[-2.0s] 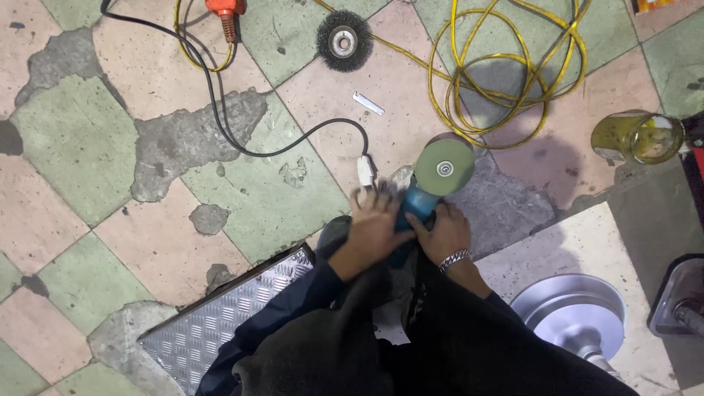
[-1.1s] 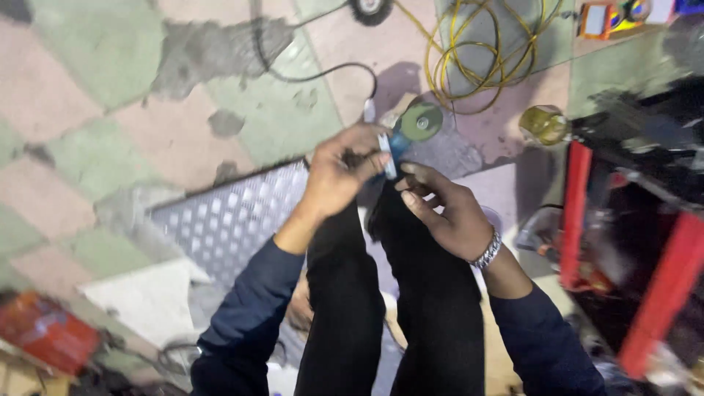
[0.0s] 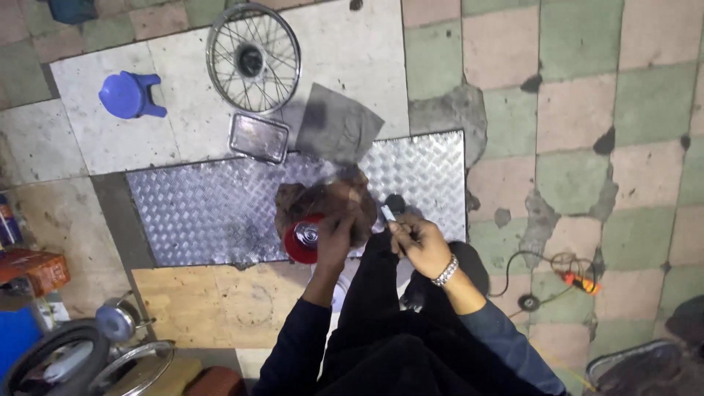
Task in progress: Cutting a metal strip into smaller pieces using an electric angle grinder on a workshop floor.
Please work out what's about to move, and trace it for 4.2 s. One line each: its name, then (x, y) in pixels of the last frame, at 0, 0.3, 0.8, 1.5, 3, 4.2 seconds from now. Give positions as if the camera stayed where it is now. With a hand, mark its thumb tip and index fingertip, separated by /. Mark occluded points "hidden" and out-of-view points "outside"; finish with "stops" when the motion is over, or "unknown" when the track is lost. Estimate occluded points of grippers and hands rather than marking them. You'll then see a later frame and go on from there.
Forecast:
small flat metal strip: (389, 217) (331, 137) (320, 5) (301, 12) (504, 281) (501, 284)
spoked motorcycle wheel rim: (252, 59) (252, 59) (252, 59) (247, 51) (514, 214) (523, 216)
left hand: (352, 211)/(358, 219) (317, 135)/(321, 130) (307, 74)/(307, 80) (293, 63)/(291, 71) (486, 230)/(489, 220) (490, 235)/(490, 232)
right hand: (391, 224)/(387, 233) (333, 135)/(335, 153) (316, 10)/(318, 24) (300, 14)/(298, 25) (501, 275)/(487, 268) (493, 283)/(494, 281)

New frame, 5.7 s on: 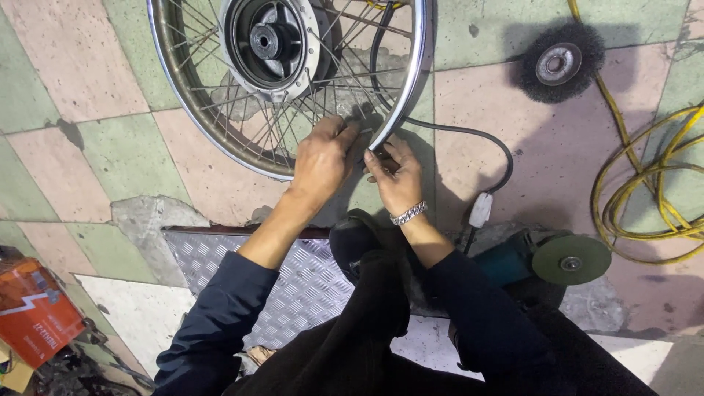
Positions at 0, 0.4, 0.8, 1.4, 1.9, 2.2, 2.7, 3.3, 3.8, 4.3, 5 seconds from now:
small flat metal strip: hidden hidden (419, 186) (486, 250) (483, 210) (490, 205) (483, 191) (545, 177) (564, 180) (563, 188) (561, 188)
teal angle grinder with green disc: (526, 260) (526, 260) (526, 260) (518, 266) (517, 265) (564, 260) (607, 277) (562, 281) (545, 280) (545, 280) (560, 290)
black power cord with white switch: (481, 209) (481, 209) (481, 209) (481, 209) (519, 210) (543, 230) (616, 318) stops
left hand: (359, 141)/(357, 137) (354, 144)/(355, 137) (414, 188)/(412, 170) (495, 263)/(493, 250) (506, 224)/(486, 203) (519, 213)/(498, 204) (500, 212)/(485, 195) (549, 170)/(542, 180) (582, 164)/(562, 183) (578, 175)/(559, 191) (576, 173)/(554, 197)
right hand: (364, 153)/(382, 140) (364, 151)/(386, 136) (547, 378)/(561, 362) (493, 261)/(518, 272) (490, 249)/(509, 254) (514, 261)/(544, 249) (571, 282)/(589, 249) (525, 291)/(542, 262) (515, 298)/(529, 274) (514, 297)/(526, 275) (522, 304)/(533, 292)

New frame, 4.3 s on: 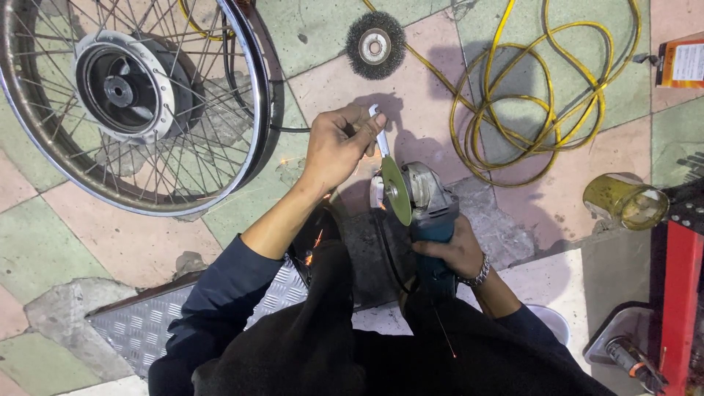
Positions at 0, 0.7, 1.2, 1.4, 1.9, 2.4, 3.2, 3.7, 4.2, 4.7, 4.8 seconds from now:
left hand: (382, 115)/(379, 134) (380, 115)/(377, 140) (380, 118)/(374, 147) (379, 117)/(374, 143) (376, 116)/(372, 141) (382, 119)/(378, 145) (381, 119)/(379, 143) (380, 119)/(379, 143) (380, 120)/(376, 145) (371, 113)/(370, 135) (372, 114)/(372, 135)
right hand: (415, 248)/(419, 225) (413, 247)/(419, 233) (414, 250)/(423, 239) (414, 252)/(419, 231) (413, 253)/(416, 228) (414, 252)/(417, 230) (409, 253)/(415, 236) (411, 251)/(420, 235) (412, 251)/(420, 237) (412, 254)/(418, 230) (412, 252)/(417, 228)

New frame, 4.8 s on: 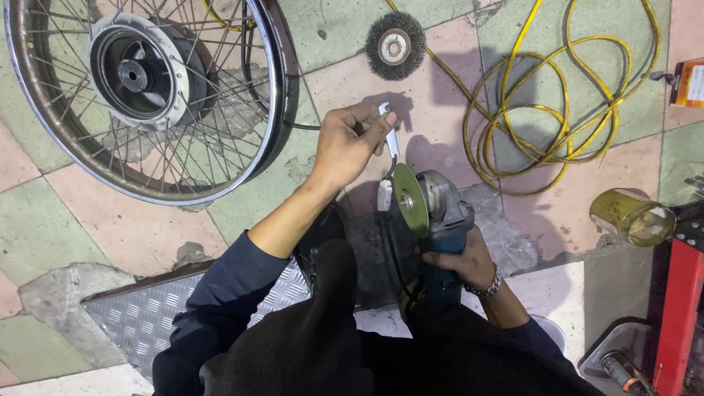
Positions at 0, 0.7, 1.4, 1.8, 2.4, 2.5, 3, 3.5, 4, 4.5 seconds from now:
left hand: (392, 113)/(389, 135) (398, 124)/(395, 144) (395, 119)/(394, 140) (395, 121)/(393, 142) (395, 118)/(392, 142) (396, 119)/(391, 142) (399, 121)/(391, 145) (397, 121)/(391, 147) (396, 111)/(395, 129) (380, 122)/(392, 106)

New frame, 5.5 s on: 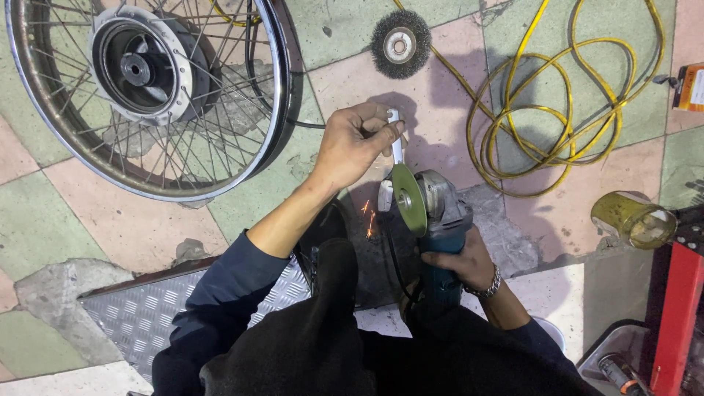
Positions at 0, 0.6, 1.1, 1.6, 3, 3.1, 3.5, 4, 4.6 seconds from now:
small flat metal strip: (396, 136) (395, 137) (391, 137) (395, 136) (386, 130) (377, 129) (271, 139) (242, 112) hidden
teal angle grinder with green disc: (443, 231) (444, 230) (445, 230) (445, 229) (448, 229) (448, 227) (429, 221) stops
left hand: (400, 126)/(397, 126) (398, 130)/(395, 128) (394, 124)/(391, 129) (396, 127)/(392, 133) (388, 119)/(384, 125) (379, 119)/(375, 123) (262, 131)/(266, 137) (246, 108)/(240, 100) (273, 117)/(269, 108)
right hand: (418, 256)/(426, 234) (416, 251)/(426, 250) (421, 258)/(426, 231) (419, 257)/(426, 238) (419, 261)/(426, 234) (419, 261)/(425, 234) (407, 250)/(409, 224) (400, 249)/(404, 214) (411, 243)/(416, 205)

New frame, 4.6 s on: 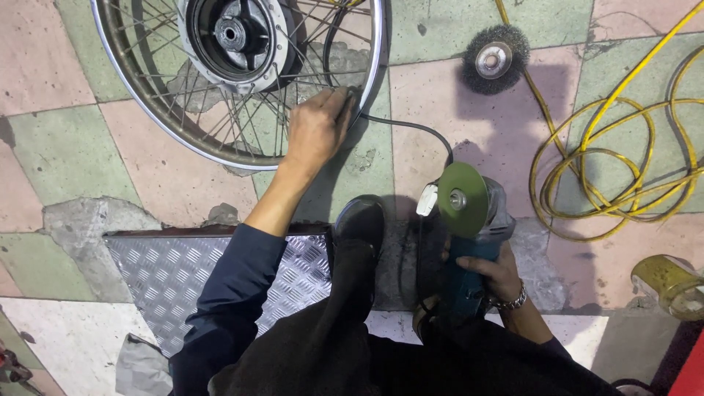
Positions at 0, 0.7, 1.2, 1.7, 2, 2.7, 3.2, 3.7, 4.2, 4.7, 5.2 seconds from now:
small flat metal strip: hidden hidden (402, 136) (423, 152) (428, 159) (428, 163) (428, 164) (425, 162) (421, 153) (418, 150) (427, 159)
teal angle grinder with green disc: (475, 238) (480, 242) (471, 248) (466, 253) stops
left hand: (350, 105)/(348, 96) (354, 113)/(355, 104) (400, 121)/(399, 136) (427, 139)/(419, 150) (432, 145)/(425, 156) (430, 145)/(425, 155) (434, 147)/(424, 161) (425, 144)/(418, 157) (424, 139)/(421, 152) (420, 137)/(429, 136) (432, 148)/(437, 150)
right hand: (452, 261)/(464, 224) (444, 264)/(454, 229) (445, 272)/(458, 242) (446, 275)/(458, 245) (445, 275)/(455, 246) (444, 275)/(453, 255) (441, 276)/(449, 256) (441, 274)/(448, 259) (445, 276)/(456, 250) (446, 275)/(459, 254) (445, 273)/(453, 251)

